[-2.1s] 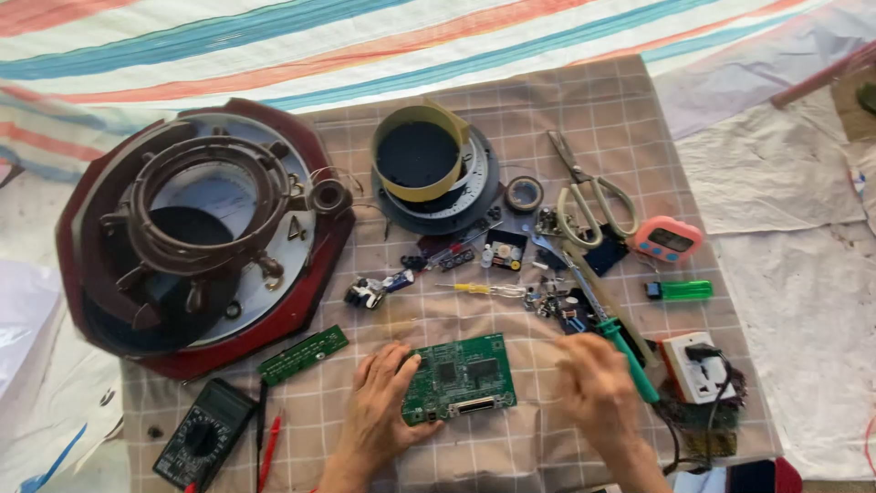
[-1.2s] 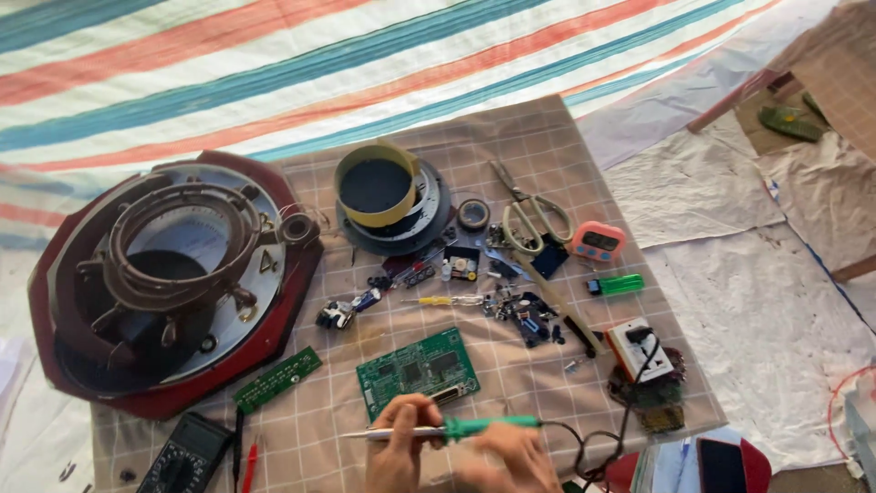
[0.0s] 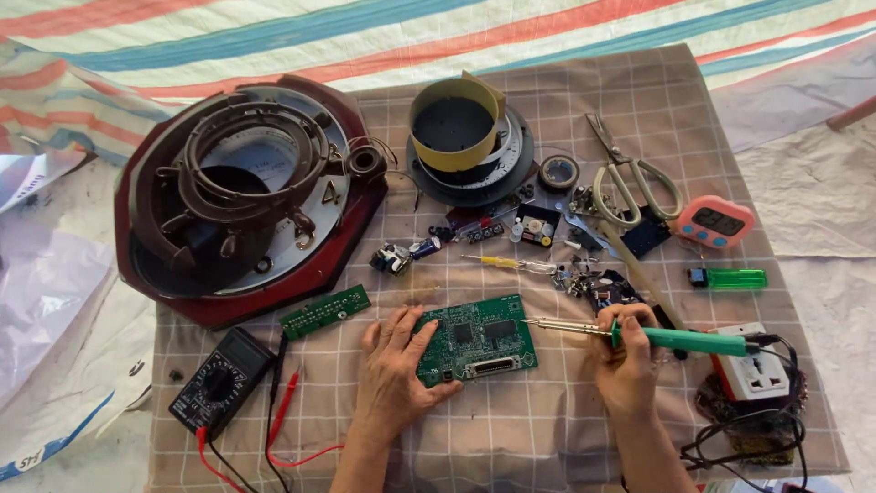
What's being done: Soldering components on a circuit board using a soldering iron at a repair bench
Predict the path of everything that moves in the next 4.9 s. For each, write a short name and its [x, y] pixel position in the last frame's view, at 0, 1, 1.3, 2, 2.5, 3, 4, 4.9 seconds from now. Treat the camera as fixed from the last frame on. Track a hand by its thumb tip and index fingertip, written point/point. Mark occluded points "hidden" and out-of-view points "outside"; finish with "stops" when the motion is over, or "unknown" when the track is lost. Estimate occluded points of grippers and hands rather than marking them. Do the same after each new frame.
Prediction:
right hand: [628, 319]/[620, 328] [630, 318]/[616, 316] [625, 317]/[617, 324] [622, 317]/[618, 324] [618, 333]/[616, 331] [617, 336]/[612, 333] [623, 332]/[618, 333] [616, 336]/[611, 339]

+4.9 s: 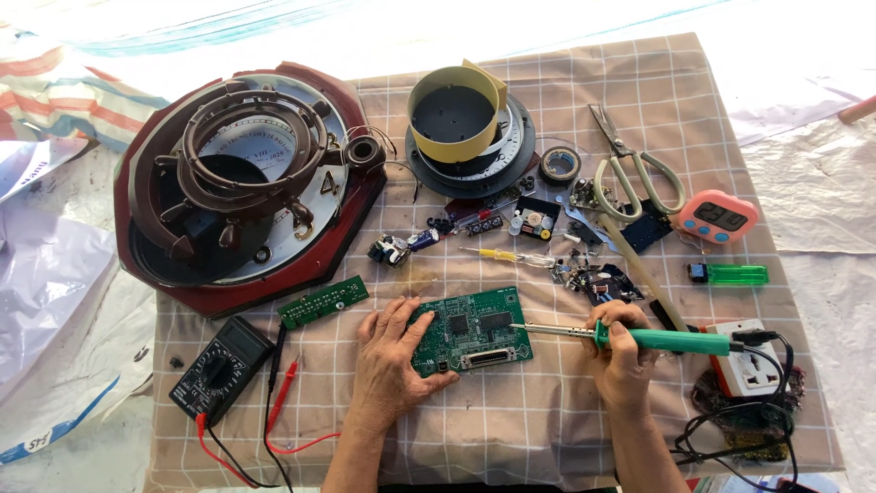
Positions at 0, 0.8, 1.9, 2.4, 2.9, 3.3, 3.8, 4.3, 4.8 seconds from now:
green-handled soldering iron: [605, 334] [613, 338] [610, 338] [602, 339] [607, 337] [605, 339] [604, 338] [587, 338] [587, 337]
right hand: [611, 326]/[607, 329] [618, 325]/[614, 328] [615, 325]/[609, 330] [609, 327]/[602, 330] [613, 325]/[607, 329] [611, 326]/[605, 329] [609, 327]/[604, 330] [593, 329]/[588, 332] [592, 330]/[587, 331]

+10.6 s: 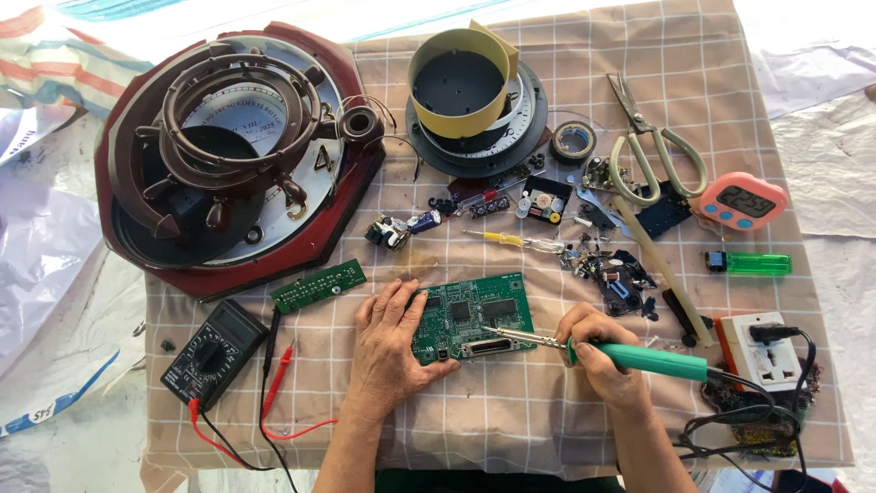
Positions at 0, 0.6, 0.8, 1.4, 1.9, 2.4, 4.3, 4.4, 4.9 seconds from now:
green-handled soldering iron: [579, 349] [570, 349] [567, 349] [564, 349] [566, 348] [558, 350] [580, 298] [585, 299] [587, 312]
left hand: [462, 363]/[423, 292] [459, 362]/[422, 293] [461, 360]/[422, 293] [462, 361]/[425, 293] [464, 362]/[425, 291] [464, 361]/[424, 291] [388, 430]/[404, 409] [399, 416]/[413, 394] [453, 352]/[421, 287]
right hand: [576, 345]/[574, 355] [566, 347]/[565, 356] [562, 346]/[564, 357] [561, 346]/[562, 358] [564, 347]/[564, 357] [555, 348]/[557, 359] [586, 308]/[579, 288] [596, 300]/[583, 289] [591, 311]/[588, 306]

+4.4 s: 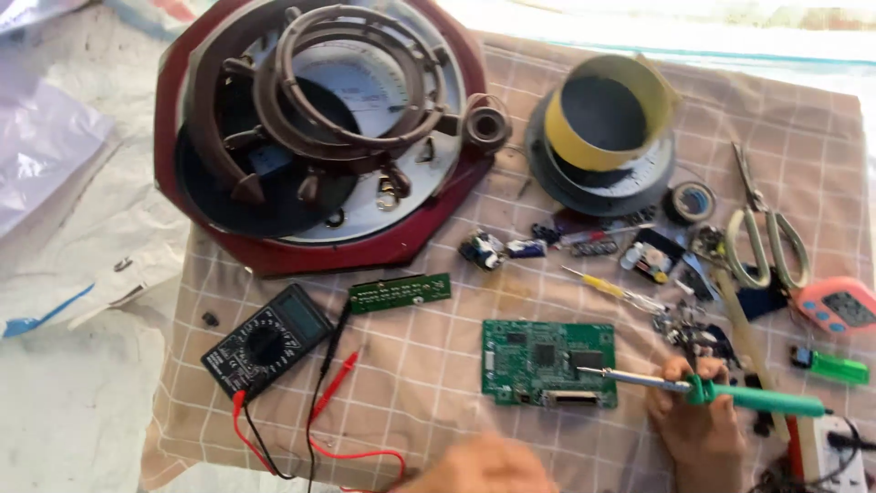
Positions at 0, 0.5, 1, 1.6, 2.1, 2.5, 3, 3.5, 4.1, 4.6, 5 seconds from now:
green-handled soldering iron: [705, 392] [703, 405] [695, 405] [702, 427] [680, 415] [680, 425] [667, 416] [668, 407] [664, 399] [673, 409] [664, 412]
left hand: outside/[542, 475] [542, 411]/[524, 335] [550, 418]/[534, 345] [545, 435]/[525, 353] [526, 424]/[509, 338] [505, 418]/[480, 348] [503, 412]/[479, 347] outside outside outside/[451, 478] [511, 412]/[483, 344]
right hand: [721, 398]/[700, 379] [710, 407]/[703, 398] [699, 409]/[694, 399] [705, 424]/[700, 422] [685, 418]/[677, 408] [689, 425]/[673, 421] [673, 417]/[662, 415] [673, 405]/[663, 404] [665, 396]/[661, 394] [677, 409]/[669, 404] [668, 414]/[659, 409]

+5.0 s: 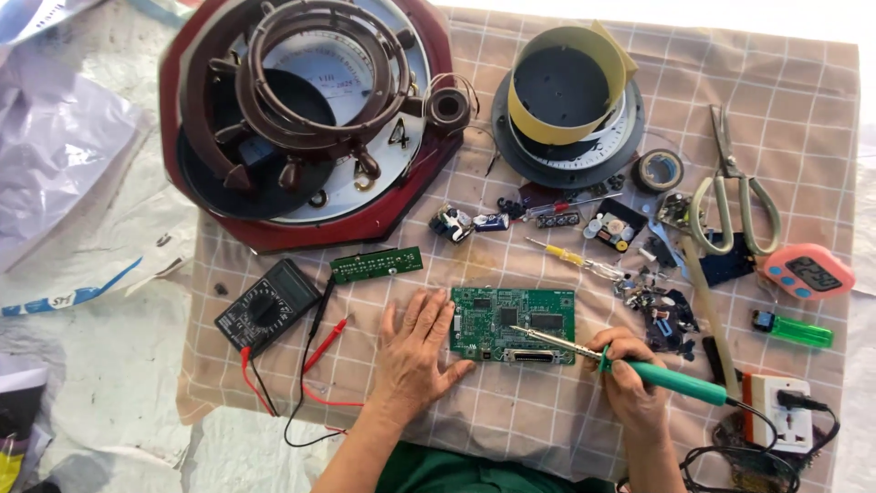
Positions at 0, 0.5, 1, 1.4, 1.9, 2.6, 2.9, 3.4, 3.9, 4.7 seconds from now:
green-handled soldering iron: [612, 362] [599, 357] [598, 360] [597, 362] [598, 361] [593, 365] [576, 360] [581, 359] [580, 355] [605, 354]
right hand: [614, 363]/[608, 360] [604, 363]/[595, 358] [601, 366]/[591, 363] [598, 367]/[597, 356] [598, 362]/[599, 353] [594, 368]/[597, 358] [577, 363]/[580, 356] [581, 361]/[585, 356] [581, 356]/[586, 352] [609, 353]/[611, 347]

